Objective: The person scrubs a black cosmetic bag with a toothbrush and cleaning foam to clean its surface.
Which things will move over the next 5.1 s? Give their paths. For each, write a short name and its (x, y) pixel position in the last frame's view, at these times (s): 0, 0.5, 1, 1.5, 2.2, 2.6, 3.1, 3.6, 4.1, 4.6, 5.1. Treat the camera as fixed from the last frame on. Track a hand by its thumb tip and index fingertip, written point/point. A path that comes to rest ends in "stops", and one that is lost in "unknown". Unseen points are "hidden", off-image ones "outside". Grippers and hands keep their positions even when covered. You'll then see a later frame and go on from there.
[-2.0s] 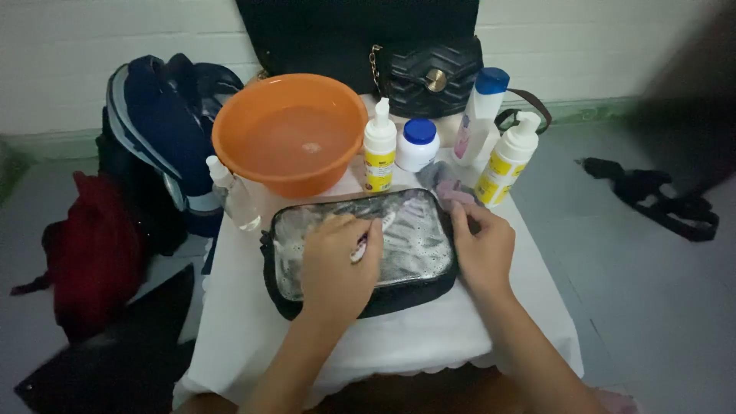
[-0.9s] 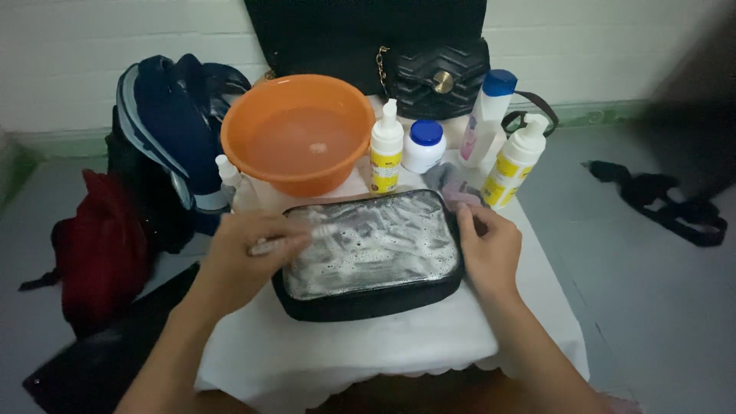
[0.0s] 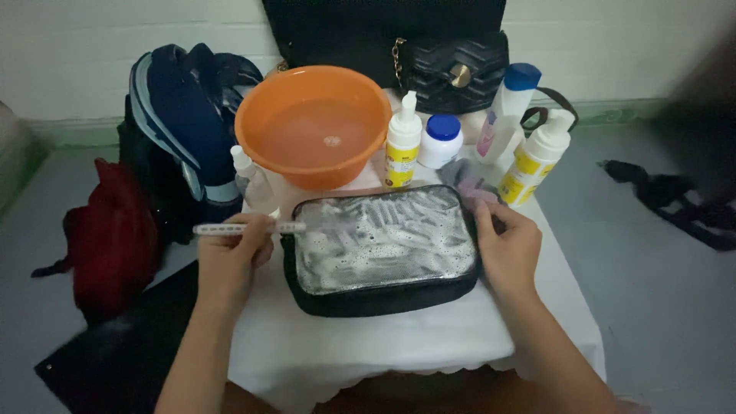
white and pink toothbrush: (274, 229) (280, 239) (277, 242) (271, 246) (271, 236) (262, 234) (253, 239) (285, 251) (286, 255) (281, 254) (272, 248)
left hand: (265, 218)/(274, 223) (267, 223)/(278, 238) (261, 217)/(275, 237) (249, 214)/(270, 245) (254, 212)/(276, 235) (246, 213)/(267, 231) (226, 213)/(258, 241) (272, 230)/(284, 243) (273, 227)/(286, 251) (265, 226)/(277, 250) (259, 220)/(269, 246)
right hand: (488, 205)/(476, 211) (470, 191)/(472, 219) (475, 188)/(468, 213) stops

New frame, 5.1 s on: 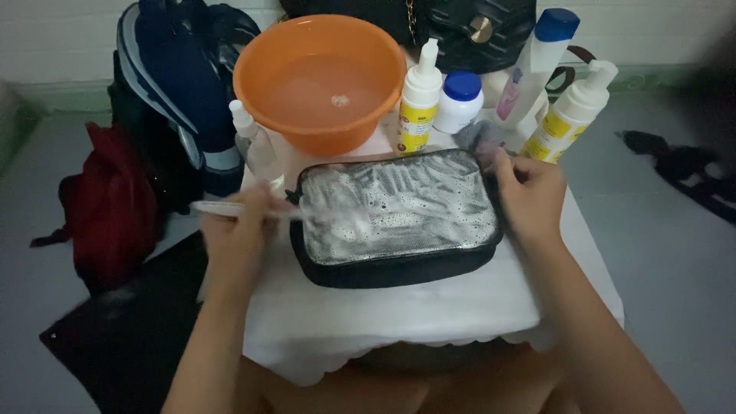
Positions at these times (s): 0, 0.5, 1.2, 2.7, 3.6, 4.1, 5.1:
white and pink toothbrush: (277, 213) (267, 204) (257, 201) (245, 196) (237, 194) (255, 201) (264, 194)
left hand: (262, 181)/(273, 210) (252, 171)/(277, 200) (231, 177)/(259, 200) (206, 171)/(251, 196) (201, 168)/(251, 191) (215, 169)/(264, 201) (234, 170)/(264, 195)

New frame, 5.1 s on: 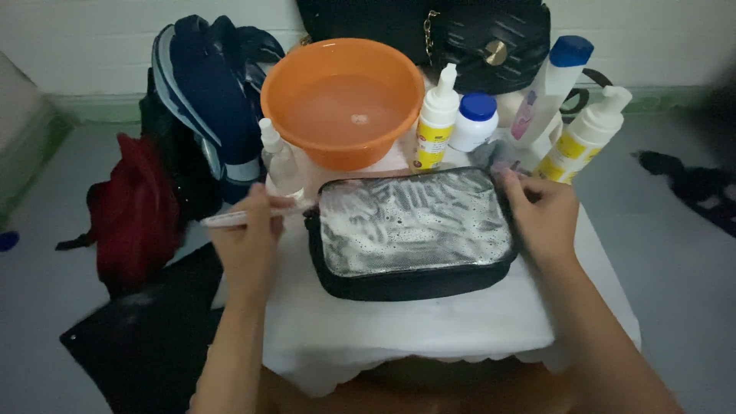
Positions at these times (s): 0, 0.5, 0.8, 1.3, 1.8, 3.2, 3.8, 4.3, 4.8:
white and pink toothbrush: (283, 210) (272, 217) (260, 228) (273, 230) (277, 230) (344, 319) (424, 317) (415, 309) (319, 300)
left hand: (256, 187)/(282, 211) (243, 189)/(277, 219) (228, 191)/(262, 226) (242, 188)/(274, 227) (250, 193)/(274, 226) (343, 337)/(344, 332) (422, 320)/(426, 339) (412, 310)/(413, 327) (309, 287)/(315, 301)

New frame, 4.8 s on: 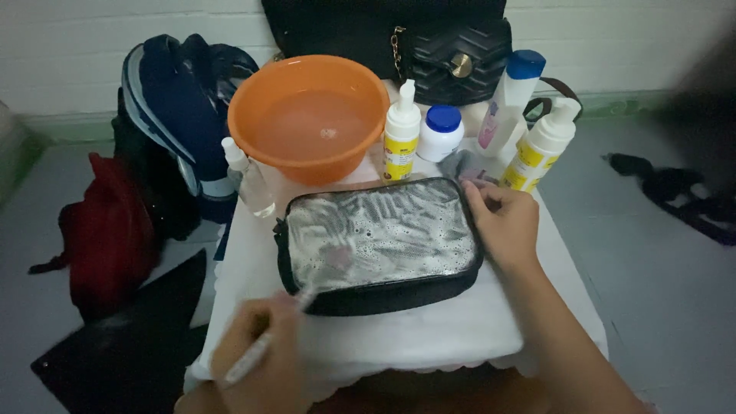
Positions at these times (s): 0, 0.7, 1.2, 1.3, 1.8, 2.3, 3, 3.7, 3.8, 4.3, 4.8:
white and pink toothbrush: (293, 310) (280, 257) (274, 236) (283, 243) (294, 248) (277, 243) (265, 277) (282, 337) (321, 326) (450, 304) (393, 313)
left hand: (282, 298)/(290, 312) (269, 242)/(266, 263) (264, 220)/(253, 239) (276, 236)/(270, 252) (283, 236)/(271, 256) (261, 229)/(249, 249) (252, 261)/(246, 293) (267, 345)/(264, 345) (319, 350)/(320, 361) (467, 312)/(463, 329) (409, 319)/(408, 331)

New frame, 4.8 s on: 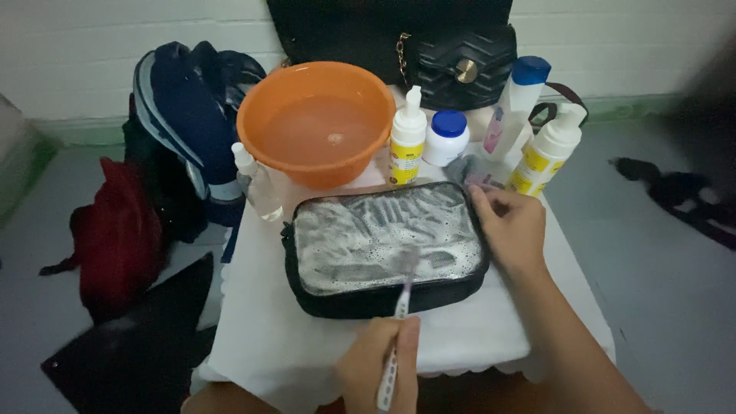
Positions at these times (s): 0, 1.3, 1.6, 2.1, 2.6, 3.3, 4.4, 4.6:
white and pink toothbrush: (399, 317) (446, 280) (424, 274) (383, 275) (383, 259) (408, 268) (493, 267) (481, 263)
left hand: (415, 324)/(413, 336) (350, 328)/(283, 220) (352, 324)/(284, 219) (354, 320)/(283, 227) (352, 322)/(289, 225) stops
right hand: (476, 195)/(477, 200) (455, 324)/(452, 291) (430, 313)/(417, 297) (394, 326)/(381, 283) (383, 287)/(384, 248) (423, 307)/(411, 266) (508, 306)/(496, 261) (487, 301)/(480, 260)

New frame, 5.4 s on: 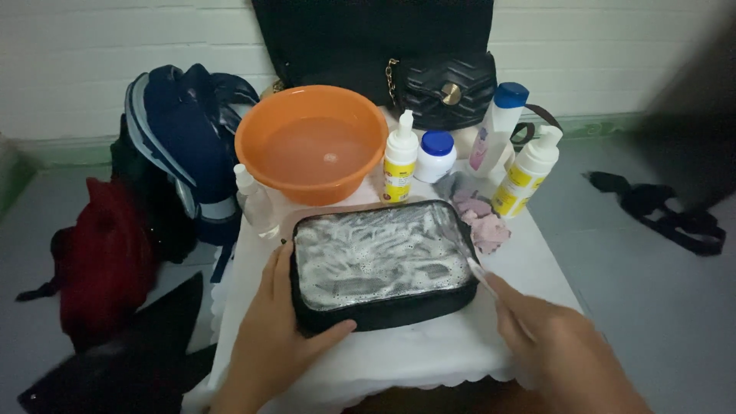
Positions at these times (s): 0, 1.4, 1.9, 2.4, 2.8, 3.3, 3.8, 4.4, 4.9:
white and pink toothbrush: (484, 281) (457, 295) (471, 307) (498, 300) (477, 308) (385, 337) (393, 324) (363, 335) (386, 327)
right hand: (504, 325)/(487, 285) (472, 339)/(457, 291) (510, 345)/(484, 310) (527, 341)/(505, 303) (508, 354)/(495, 319) (414, 386)/(396, 342) (414, 380)/(403, 328) (390, 385)/(380, 346) (404, 367)/(404, 336)

